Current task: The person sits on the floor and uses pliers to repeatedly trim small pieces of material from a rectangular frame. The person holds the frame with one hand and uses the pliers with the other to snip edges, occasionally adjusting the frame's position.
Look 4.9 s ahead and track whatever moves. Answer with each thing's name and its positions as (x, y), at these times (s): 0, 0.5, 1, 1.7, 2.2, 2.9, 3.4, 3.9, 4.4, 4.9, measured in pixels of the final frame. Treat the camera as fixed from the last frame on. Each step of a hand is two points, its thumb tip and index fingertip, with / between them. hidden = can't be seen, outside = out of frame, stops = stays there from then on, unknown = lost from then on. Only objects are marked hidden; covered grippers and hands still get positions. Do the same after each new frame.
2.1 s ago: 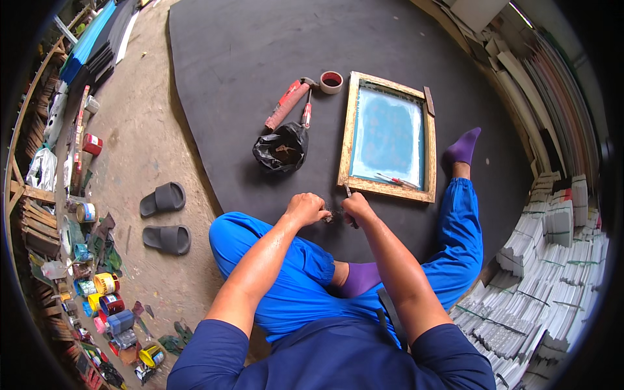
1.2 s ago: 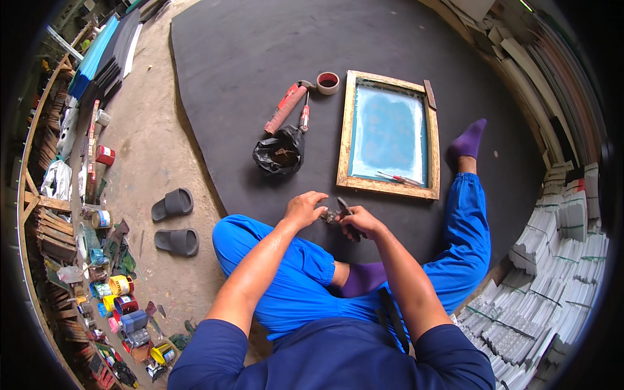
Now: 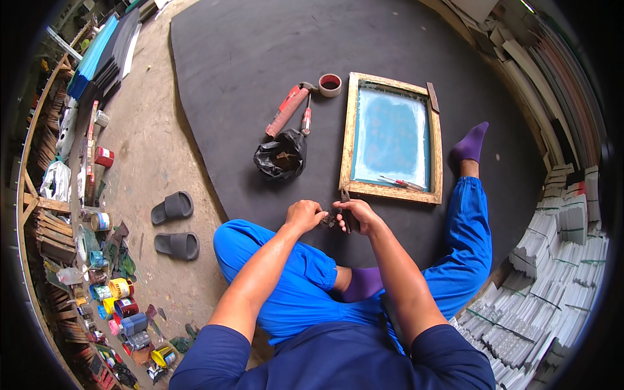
black-handled pliers: (346, 208) (345, 200) (333, 221) (340, 211) (345, 203) (342, 203) (342, 199) (331, 217) (340, 225) (337, 209)
left hand: (326, 214)/(320, 213) (325, 210)/(319, 209) (321, 201)/(318, 207) (320, 214)/(315, 217) (324, 212)/(315, 215) (322, 199)/(318, 205) (327, 191)/(327, 197) (324, 199)/(326, 203) (321, 200)/(320, 205) (317, 202)/(315, 209)
right hand: (342, 204)/(335, 205) (349, 207)/(351, 204) (333, 229)/(331, 227) (338, 202)/(331, 203) (338, 206)/(341, 208) (336, 202)/(340, 207) (341, 206)/(347, 208) (325, 225)/(330, 222) (332, 223)/(327, 221) (334, 202)/(327, 201)

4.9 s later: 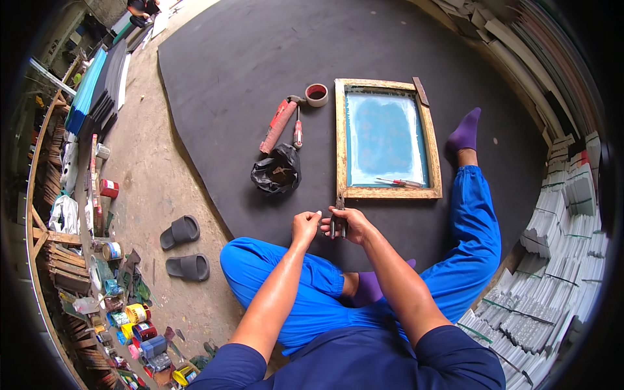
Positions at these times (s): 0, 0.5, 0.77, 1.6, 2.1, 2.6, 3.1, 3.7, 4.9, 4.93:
black-handled pliers: (339, 216) (342, 216) (339, 216) (344, 214) (345, 208) (338, 229) (353, 212) (357, 210) (350, 208) (349, 210)
left hand: (319, 212)/(318, 219) (322, 209)/(323, 214) (323, 205)/(325, 211) (324, 204)/(327, 208) (322, 202)/(326, 206) (325, 209)/(326, 213) (329, 221)/(324, 221) (332, 218)/(327, 219) (328, 210)/(330, 215) (328, 209)/(330, 213)
right hand: (335, 210)/(328, 210) (334, 215)/(332, 210) (336, 210)/(329, 208) (341, 207)/(336, 211) (343, 218)/(350, 217) (336, 235)/(340, 235) (350, 207)/(351, 214) (350, 212)/(351, 217) (348, 215)/(356, 215) (348, 217)/(355, 217)

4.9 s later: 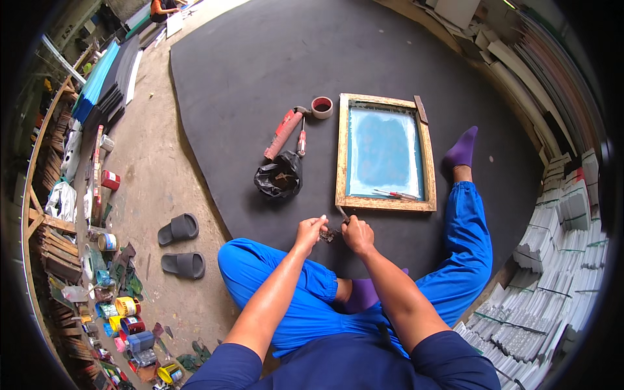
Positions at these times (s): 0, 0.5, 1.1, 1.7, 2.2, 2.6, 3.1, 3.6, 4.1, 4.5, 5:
black-handled pliers: (346, 218) (333, 238) (357, 231) (371, 231) (372, 234) stops
thin red-handled screwdriver: (396, 195) (396, 195) (396, 195) (396, 195) (396, 195) (394, 194) (387, 189) (383, 200) (383, 210) (370, 202) (383, 216)
left hand: (325, 217)/(327, 222) (318, 222)/(318, 224) (333, 233)/(321, 211) (337, 251)/(325, 224) (333, 239)/(322, 218) (338, 226)/(331, 206) (337, 223)/(336, 197) (343, 221)/(336, 197) (337, 210)/(329, 188) (325, 209)/(314, 189) (324, 244)/(318, 219)
right hand: (344, 226)/(351, 226) (333, 245)/(339, 245) (354, 238)/(361, 231) (370, 234)/(381, 221) (358, 226)/(364, 215) (392, 197)/(398, 195) (390, 190)/(395, 192) (376, 216)/(386, 206) (375, 221)/(390, 217) (366, 208)/(381, 205) (381, 223)/(387, 216)

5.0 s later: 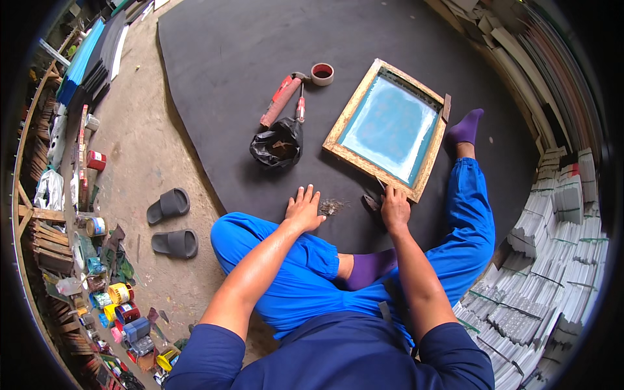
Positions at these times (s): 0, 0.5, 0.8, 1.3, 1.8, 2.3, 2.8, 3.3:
black plastic bag: (277, 144) (277, 144) (277, 144) (277, 144) (277, 144) (286, 155) (293, 166) (292, 161)
pile of small metal nails: (330, 207) (330, 207) (330, 207) (319, 211) (322, 207) (324, 194) (296, 159) hidden
left hand: (323, 218)/(316, 191) (318, 229)/(312, 198) (323, 235)/(317, 199) (318, 233)/(313, 198) (290, 179)/(276, 179) (283, 175)/(269, 170) (294, 186)/(281, 179) (281, 175)/(271, 171)
right hand: (381, 196)/(387, 189) (332, 213)/(341, 192) (327, 224)/(345, 200) (318, 215)/(329, 193) (321, 209)/(324, 206) (320, 193)/(323, 195) (296, 156)/(300, 153) (320, 184)/(315, 177)

